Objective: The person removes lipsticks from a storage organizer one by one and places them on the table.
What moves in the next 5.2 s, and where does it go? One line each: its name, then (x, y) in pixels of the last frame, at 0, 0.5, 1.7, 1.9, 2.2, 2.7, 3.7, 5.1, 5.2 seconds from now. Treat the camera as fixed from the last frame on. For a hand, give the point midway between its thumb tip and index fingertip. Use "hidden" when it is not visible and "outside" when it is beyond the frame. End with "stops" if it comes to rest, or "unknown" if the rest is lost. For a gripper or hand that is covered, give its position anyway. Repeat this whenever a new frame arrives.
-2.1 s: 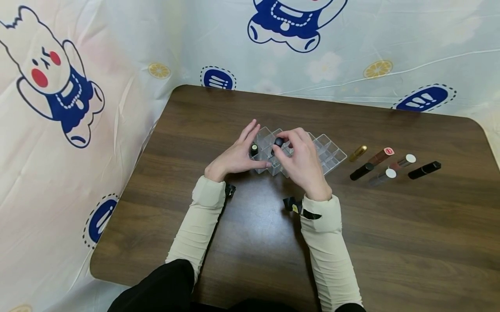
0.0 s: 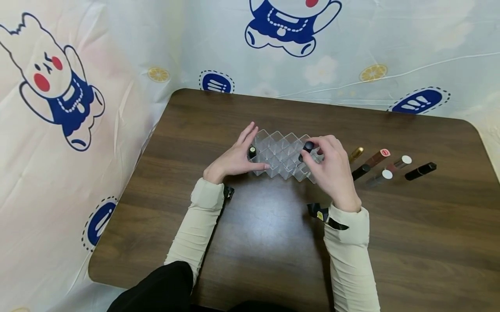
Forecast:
black lipstick with dark round top: (305, 150) (328, 152) (406, 160) (415, 162) (423, 165) (427, 170) (412, 179) (403, 183) (403, 183)
right hand: (299, 148) (323, 149) (406, 155) (415, 157) (424, 159) (428, 167) (411, 176) (400, 180) (400, 180)

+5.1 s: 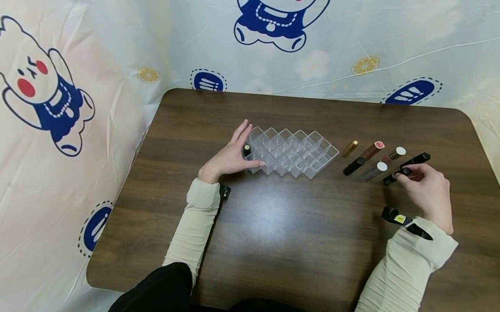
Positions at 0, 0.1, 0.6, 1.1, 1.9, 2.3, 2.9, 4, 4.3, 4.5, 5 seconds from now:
right hand: (394, 173) (394, 173) (396, 171) (407, 164) (394, 149) (364, 147) (318, 150) (244, 149) (241, 149) stops

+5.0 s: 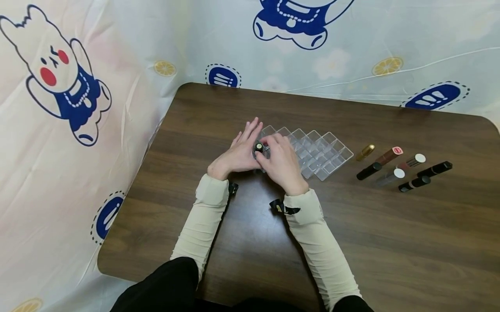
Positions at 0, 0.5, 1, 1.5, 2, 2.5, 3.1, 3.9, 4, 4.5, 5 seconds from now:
black lipstick with pale yellow end label: (259, 148) (259, 148) (259, 149) (259, 148) (260, 148) (261, 146) (262, 146) (268, 142) stops
right hand: (252, 147) (251, 147) (251, 148) (251, 148) (251, 147) (251, 146) (256, 141) (262, 135) (263, 135) (262, 137) (262, 139)

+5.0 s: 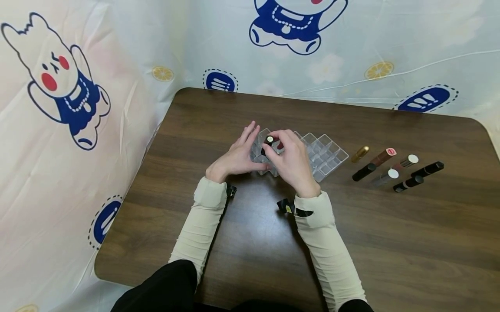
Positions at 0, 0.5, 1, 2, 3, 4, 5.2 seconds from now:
black lipstick with pale yellow end label: (267, 145) (277, 146) (295, 148) (364, 149) (447, 166) (453, 176) (438, 186)
left hand: (257, 145) (258, 145) (258, 146) (270, 143) unknown
right hand: (259, 141) (269, 142) (289, 144) (364, 143) (448, 160) (460, 169) (440, 179)

